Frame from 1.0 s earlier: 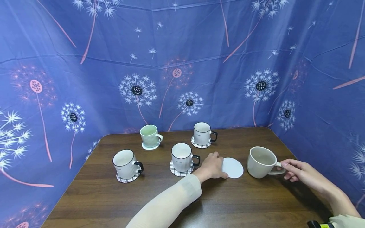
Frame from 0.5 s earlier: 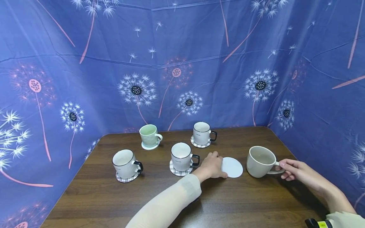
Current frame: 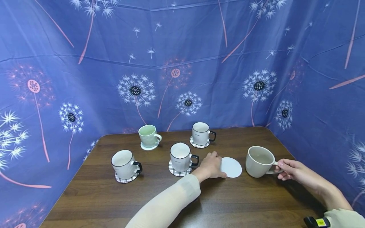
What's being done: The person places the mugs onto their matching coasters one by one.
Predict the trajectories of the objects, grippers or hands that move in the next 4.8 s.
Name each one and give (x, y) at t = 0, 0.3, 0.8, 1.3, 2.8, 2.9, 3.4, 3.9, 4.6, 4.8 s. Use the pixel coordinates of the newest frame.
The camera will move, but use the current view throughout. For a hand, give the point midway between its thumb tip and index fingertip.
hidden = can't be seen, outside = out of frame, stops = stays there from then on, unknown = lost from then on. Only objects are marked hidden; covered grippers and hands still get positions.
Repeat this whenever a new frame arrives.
large beige mug: (259, 161) (259, 162) (259, 162) (259, 161) (248, 155) (246, 155) (241, 156) (236, 156) (233, 157) (233, 157)
right hand: (283, 169) (284, 168) (283, 169) (284, 170) (272, 163) (271, 163) (265, 163) (259, 162) (256, 162) (256, 163)

